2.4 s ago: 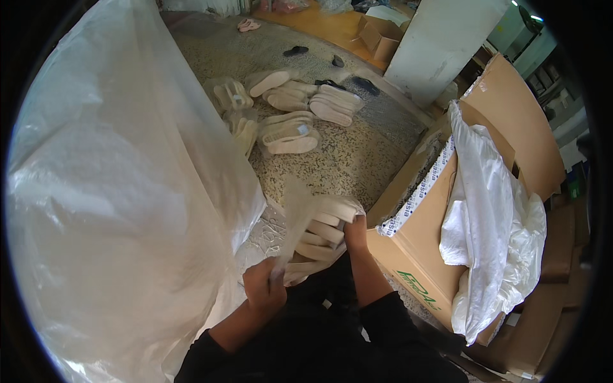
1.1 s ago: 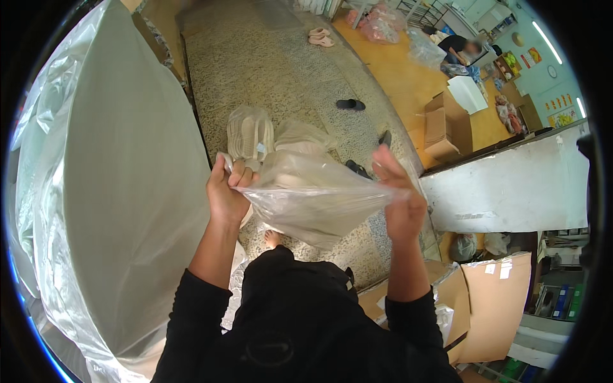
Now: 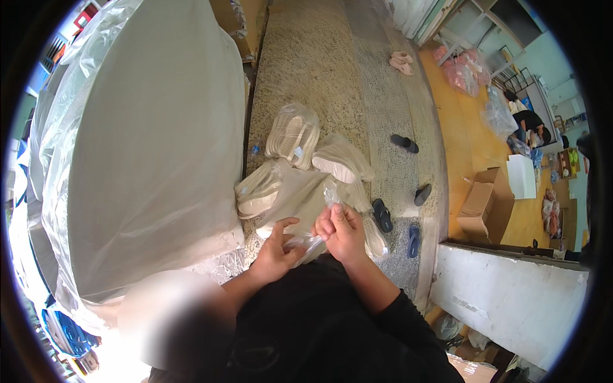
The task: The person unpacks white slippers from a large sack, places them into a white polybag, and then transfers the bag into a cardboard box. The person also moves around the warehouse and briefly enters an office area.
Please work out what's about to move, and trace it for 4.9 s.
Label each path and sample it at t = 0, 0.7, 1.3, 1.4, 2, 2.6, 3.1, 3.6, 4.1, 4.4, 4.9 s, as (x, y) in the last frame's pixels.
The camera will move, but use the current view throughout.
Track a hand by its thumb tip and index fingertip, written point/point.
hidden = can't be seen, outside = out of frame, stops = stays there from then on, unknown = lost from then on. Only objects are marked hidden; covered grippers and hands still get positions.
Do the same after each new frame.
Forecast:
clear bag of cream shoe soles: (299, 203) (306, 214) (312, 225) (310, 223) (301, 207) (308, 223) (314, 236) (322, 217) (298, 219) stops
left hand: (301, 244)/(292, 217) (284, 218)/(276, 193) (277, 202)/(293, 208) (275, 201)/(292, 210) (309, 232)/(307, 229) (302, 226)/(304, 220) (337, 209)/(318, 213) (315, 193)/(303, 199) (308, 244)/(311, 226) (310, 249)/(313, 243) (310, 246)/(311, 243)
right hand: (344, 205)/(327, 218) (356, 213)/(348, 223) (360, 221)/(353, 227) (360, 221)/(353, 228) (302, 233)/(305, 213) (314, 238)/(312, 229) (336, 209)/(347, 212) (347, 218)/(347, 219) (322, 229)/(315, 211) (315, 247)/(313, 230) (318, 250)/(317, 243)

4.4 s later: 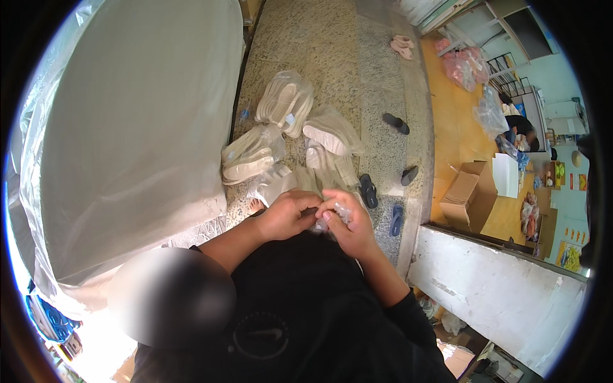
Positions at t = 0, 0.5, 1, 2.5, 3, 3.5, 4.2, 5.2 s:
clear bag of cream shoe soles: (308, 187) (309, 190) (291, 193) (269, 170) (240, 216) (238, 192) (231, 211) (273, 193)
white woven sack: hidden hidden hidden (329, 375) (329, 375) (329, 375) (329, 375) (301, 368)
left hand: (314, 217)/(319, 210) (315, 213)/(317, 211) (319, 202)/(317, 200) (284, 169)/(281, 173) (258, 226)/(251, 220) (240, 218)/(235, 210) (231, 229)/(228, 220) (287, 212)/(286, 211)
right hand: (325, 214)/(322, 195) (325, 218)/(324, 210) (326, 206)/(326, 199) (336, 270)/(334, 272) (339, 277)/(335, 281) (302, 315)/(299, 316) (287, 329)/(283, 330) (272, 373)/(272, 380)

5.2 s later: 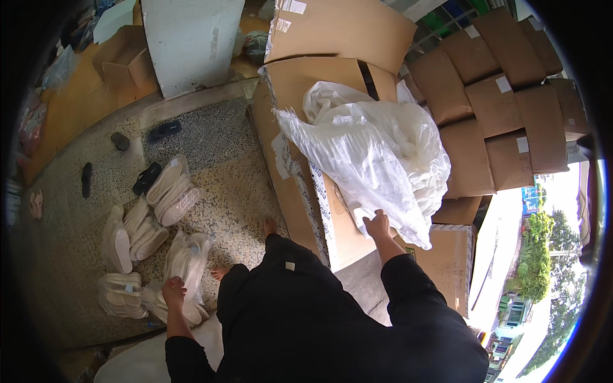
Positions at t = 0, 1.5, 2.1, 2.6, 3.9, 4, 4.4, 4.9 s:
white woven sack: (359, 168) (200, 225) (197, 253) (270, 279) (227, 196) (226, 200) (222, 203) (185, 230)
clear bag of cream shoe soles: (174, 191) (174, 191) (174, 191) (174, 191) (170, 183) (167, 177) (147, 154) (169, 170)
left hand: (178, 279)/(180, 279) (226, 273)/(223, 273) (250, 318)/(248, 324) (365, 350)/(367, 347) (219, 192)/(220, 193) (220, 199)/(220, 197) (207, 188)/(208, 178) (182, 219)/(182, 211)
right hand: (365, 217)/(377, 212) (207, 200)/(206, 190) (203, 244)/(197, 251) (190, 233)/(187, 240) (155, 189)/(154, 187) (151, 176)/(150, 176) (132, 128)/(132, 132) (149, 142)/(145, 151)

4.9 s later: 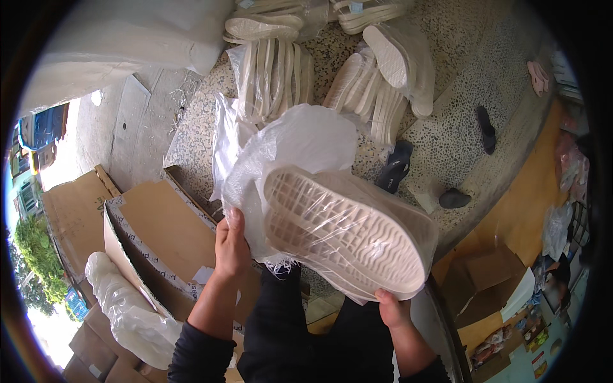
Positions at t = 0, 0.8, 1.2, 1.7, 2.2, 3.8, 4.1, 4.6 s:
white woven sack: (273, 153) (208, 240) (174, 174) (194, 185) (204, 190) (231, 174) stops
clear bag of cream shoe soles: (402, 65) (402, 65) (402, 65) (402, 65) (403, 53) (323, 147) (318, 150) (311, 144)
small stack of cream shoe soles: hidden hidden hidden hidden hidden (372, 66) (381, 73) (354, 174)
single cream shoe sole: hidden hidden hidden hidden hidden (345, 116) (345, 115) (321, 104)
left hand: (239, 211)/(262, 209) outside (97, 224)/(106, 208) (215, 232)/(196, 216) (213, 210)/(206, 208) (314, 163)/(314, 163) (324, 151)/(324, 156) (291, 173)/(298, 166)
right hand: (379, 292)/(390, 261) (179, 254)/(193, 239) (322, 227)/(339, 212) (379, 82)/(380, 61) (409, 84)/(413, 53) (376, 55)/(379, 74) (393, 71)/(394, 80) (391, 190)/(377, 148)

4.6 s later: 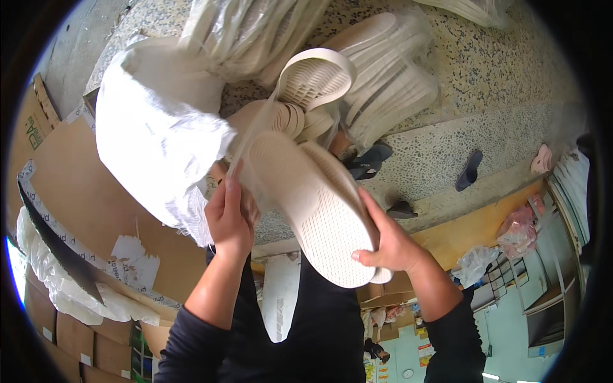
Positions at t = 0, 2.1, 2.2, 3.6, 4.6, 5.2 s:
clear bag of cream shoe soles: (273, 134) (250, 186) (247, 188) (252, 150) (251, 183) (273, 184)
small stack of cream shoe soles: (318, 211) (233, 217) (226, 216) hidden hidden hidden
single cream shoe sole: (314, 81) (313, 180) (313, 181) (350, 196) hidden hidden
left hand: (231, 186)/(244, 168) (190, 234)/(203, 232) (190, 236)/(203, 234) (261, 192)/(263, 176) (231, 261)/(233, 248) (195, 211)/(182, 202)
right hand: (354, 257)/(362, 186) (255, 252)/(267, 217) (243, 260)/(248, 223) (410, 243)/(407, 224) (276, 189)/(310, 166) (260, 203)/(285, 185)

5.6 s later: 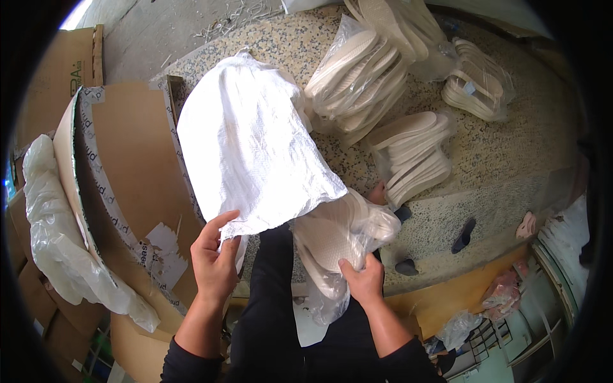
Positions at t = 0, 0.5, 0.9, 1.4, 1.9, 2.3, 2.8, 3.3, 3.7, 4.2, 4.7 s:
clear bag of cream shoe soles: (354, 81) (354, 81) (354, 81) (354, 81) (354, 81) (354, 81) (354, 81) (354, 81) (354, 81) (374, 76) (548, 287)
white woven sack: (251, 144) (208, 165) (172, 194) (178, 190) (187, 211) (214, 199) (171, 204) (159, 156) (195, 164) (214, 156) (203, 142)
clear bag of cream shoe soles: (340, 239) outside outside (195, 317) (219, 253) (214, 272) (219, 262) hidden hidden hidden hidden
left hand: (232, 232)/(230, 210) (130, 221)/(170, 231) (67, 253)/(97, 236) (160, 290)/(156, 271) (96, 244)/(122, 231) (142, 233)/(154, 230) (103, 269)/(113, 253) (42, 184)/(62, 181) (92, 270)/(99, 250) (111, 288)/(109, 272) (73, 149)/(105, 137)
right hand: (342, 262)/(353, 261) outside outside (204, 334)/(215, 312) (213, 271)/(238, 262) (245, 321)/(244, 313) (202, 225)/(211, 210) (343, 271)/(354, 260) (344, 137)/(343, 150) (383, 118)/(381, 124) (543, 351)/(537, 348)

